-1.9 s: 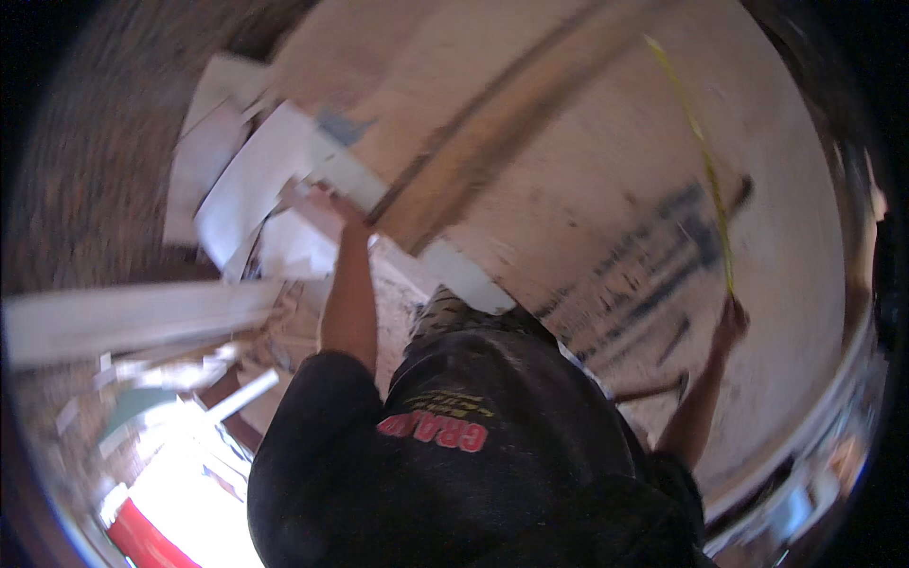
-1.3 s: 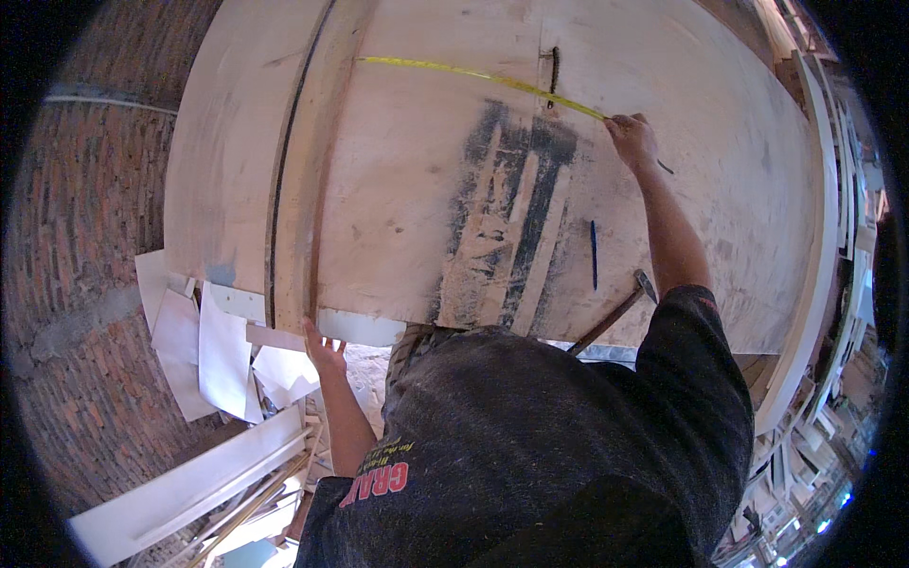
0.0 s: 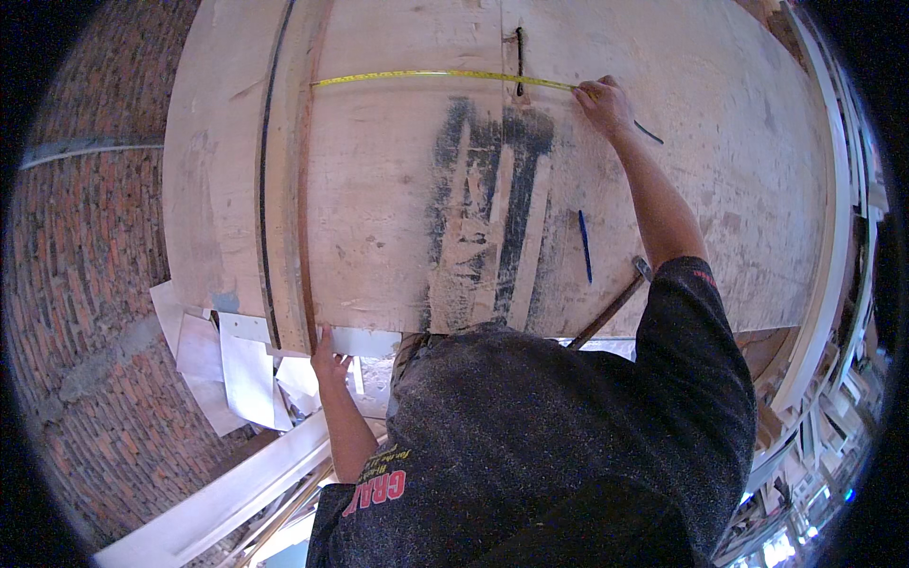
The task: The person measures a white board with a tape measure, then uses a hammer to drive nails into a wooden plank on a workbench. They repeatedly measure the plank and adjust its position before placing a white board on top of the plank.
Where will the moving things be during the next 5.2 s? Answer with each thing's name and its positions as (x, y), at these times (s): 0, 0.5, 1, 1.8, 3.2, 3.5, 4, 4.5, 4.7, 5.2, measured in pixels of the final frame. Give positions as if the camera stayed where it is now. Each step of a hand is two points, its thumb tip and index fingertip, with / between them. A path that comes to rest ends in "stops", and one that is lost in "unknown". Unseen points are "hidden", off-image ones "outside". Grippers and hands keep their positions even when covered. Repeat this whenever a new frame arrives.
yellow tape measure: (587, 91) (584, 91) (589, 90) (376, 174) (202, 229) stops
hammer with wooden handle: (612, 307) (612, 307) (612, 307) hidden (643, 298) (539, 260) (260, 255) (280, 238) (278, 171) outside
long wooden plank: (286, 142) (283, 139) (285, 156) (310, 146) stops
left hand: (325, 327)/(329, 333) (325, 326)/(329, 332) (330, 328)/(333, 331) (315, 361)/(299, 358) (321, 315)/(259, 313) (326, 292)/(263, 286) (329, 244)/(269, 243) (331, 250)/(270, 245) (330, 251)/(266, 248) (334, 262)/(267, 257)
right hand: (578, 91)/(583, 88) (576, 90)/(581, 87) (576, 93)/(579, 88) (371, 169)/(368, 142) (645, 268)/(648, 268) (560, 240)/(568, 230) (333, 228)/(305, 213) (349, 220)/(321, 209) (336, 171)/(325, 151) outside

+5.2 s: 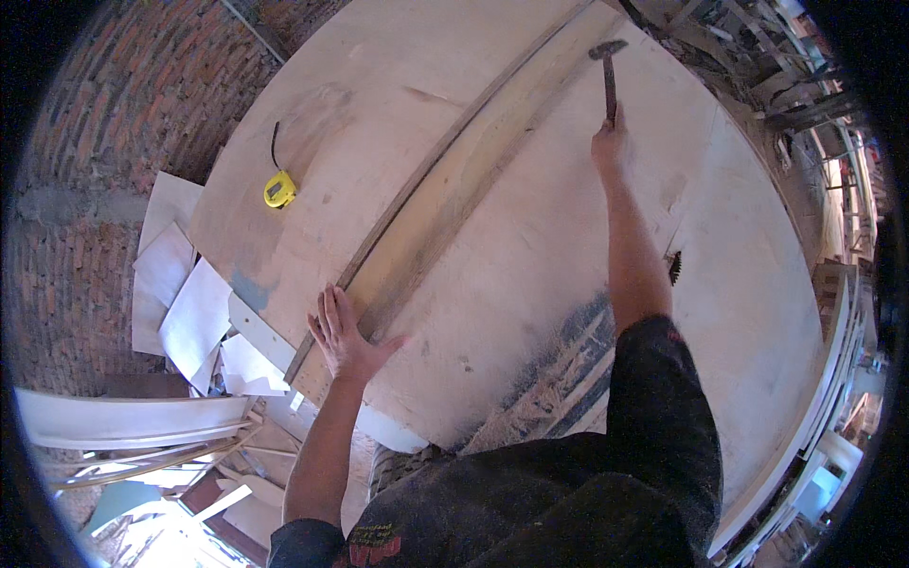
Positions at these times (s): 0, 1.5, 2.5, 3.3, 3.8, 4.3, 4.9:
hammer with wooden handle: (611, 88) (378, 403) (279, 293) stops
blue pen: (613, 435) (613, 435) (613, 435) (613, 435) (605, 414) (470, 441) (319, 231)
left hand: (402, 338)/(337, 286) (353, 386)/(301, 334) (325, 401)/(292, 368) (414, 455)/(413, 453) (456, 475)/(459, 470) (475, 410)/(482, 416) (314, 240)/(314, 224)
right hand: (606, 122)/(621, 104) (423, 409)/(425, 386) (324, 309)/(332, 299) (557, 459)/(567, 455) (585, 421)/(586, 414) (476, 459)/(484, 448) (463, 493)/(472, 489)

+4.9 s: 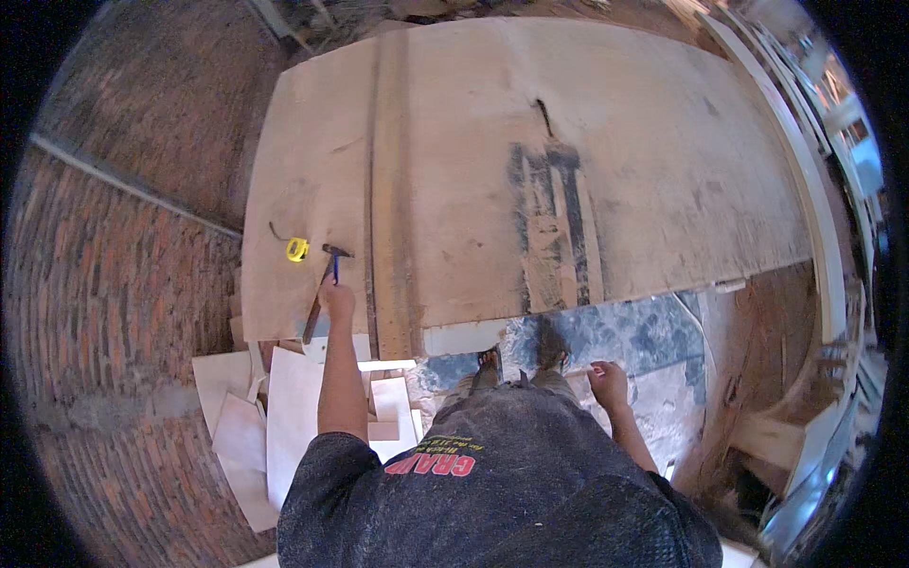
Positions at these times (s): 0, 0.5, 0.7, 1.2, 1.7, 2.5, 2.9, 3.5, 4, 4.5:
black power cord with plug: hidden hidden hidden (710, 282) (698, 282) (693, 353) (710, 354) (710, 322) (695, 323) (679, 321)
left hand: (337, 282)/(330, 275) (337, 277)/(325, 269) (384, 265)/(372, 261) (670, 267)/(670, 245) (690, 261)/(689, 232) (688, 258)/(688, 230) (691, 258)/(688, 230) (689, 257)/(688, 230) stops
right hand: (590, 370)/(594, 363) (606, 423)/(610, 421) (602, 433)/(607, 435) (648, 377)/(646, 383) (639, 303)/(639, 294) (686, 408)/(685, 408) (726, 401)/(726, 406) (700, 293)/(694, 294) (697, 287)/(693, 291) (700, 312)/(700, 315)

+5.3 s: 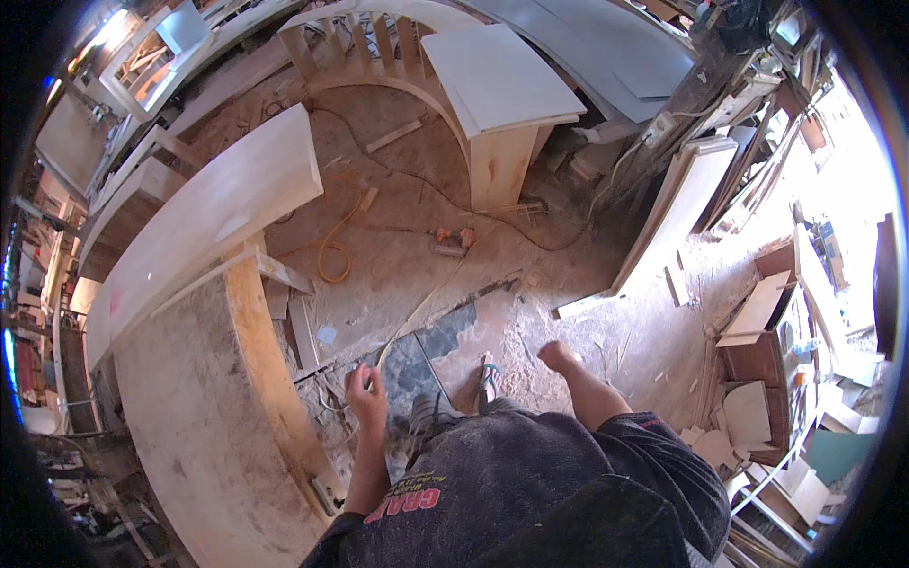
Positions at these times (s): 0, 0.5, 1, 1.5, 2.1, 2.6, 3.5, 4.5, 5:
white rectangular board: (497, 80) (497, 80) (497, 80) (499, 73) (496, 73) (505, 69) (413, 64) (379, 493) (337, 513)
left hand: (376, 372)/(366, 366) (433, 249)/(424, 246) (463, 155)/(452, 160) (471, 147)/(452, 151) (456, 136)/(440, 155) (435, 133)/(426, 156) (392, 206)/(408, 218) (489, 491)/(512, 474) (419, 464)/(415, 452)
right hand: (545, 360)/(547, 357) (575, 325)/(577, 326) (599, 192)/(602, 193) (565, 117)/(571, 122) (562, 120)/(563, 127) (574, 116)/(565, 123) (512, 73)/(504, 72) (355, 391)/(358, 389) (269, 441)/(263, 439)

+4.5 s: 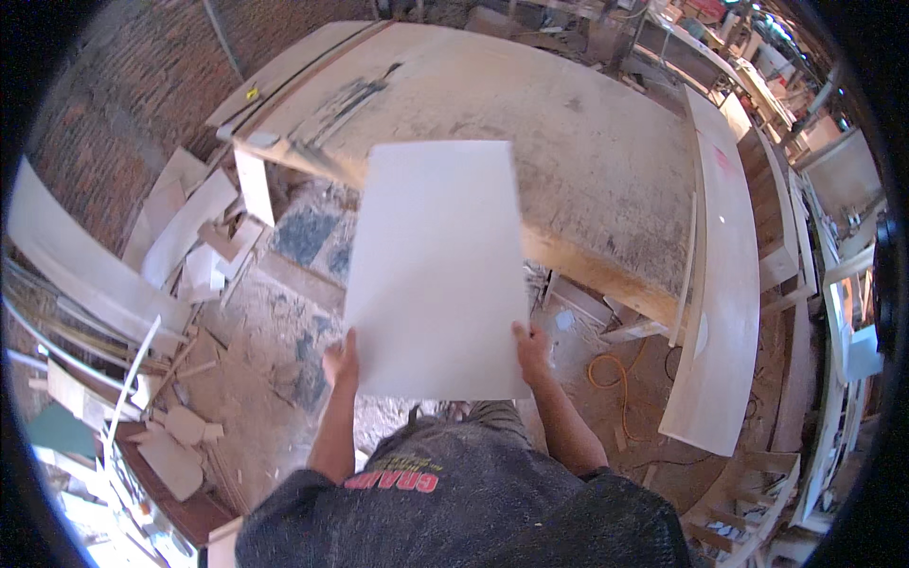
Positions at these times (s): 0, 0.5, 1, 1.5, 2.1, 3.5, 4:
white rectangular board: (438, 270) (451, 213) (512, 160) (498, 178) (502, 180) (472, 165) (412, 133)
left hand: (354, 331)/(347, 354) (424, 309)/(434, 314) (557, 256)/(556, 251) (393, 208)/(375, 194) (423, 240)/(407, 218) (396, 158)/(400, 167) (338, 121)/(347, 123)
right hand: (518, 326)/(516, 329) (542, 214)/(548, 211) (594, 265)/(596, 264) (492, 260)/(498, 257) (484, 242)/(481, 251) (563, 213)/(553, 215) (507, 188)/(500, 188)

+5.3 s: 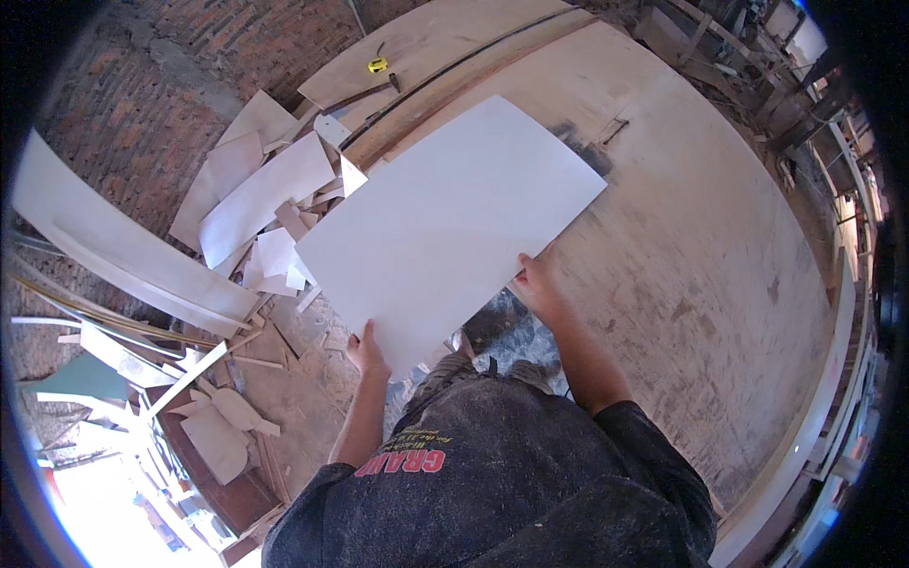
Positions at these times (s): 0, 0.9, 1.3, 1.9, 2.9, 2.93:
white rectangular board: (443, 227) (450, 201) (452, 200) (468, 186) (480, 177) (479, 177)
left hand: (371, 321)/(370, 323) (369, 299)/(368, 301) (374, 296)/(372, 296) (391, 279)/(389, 282) (403, 266)/(402, 271) (404, 266)/(402, 271)
right hand: (521, 254)/(535, 242) (503, 246)/(537, 227) (502, 245)/(536, 225) (519, 230)/(552, 210) (535, 215)/(563, 196) (535, 214)/(563, 196)

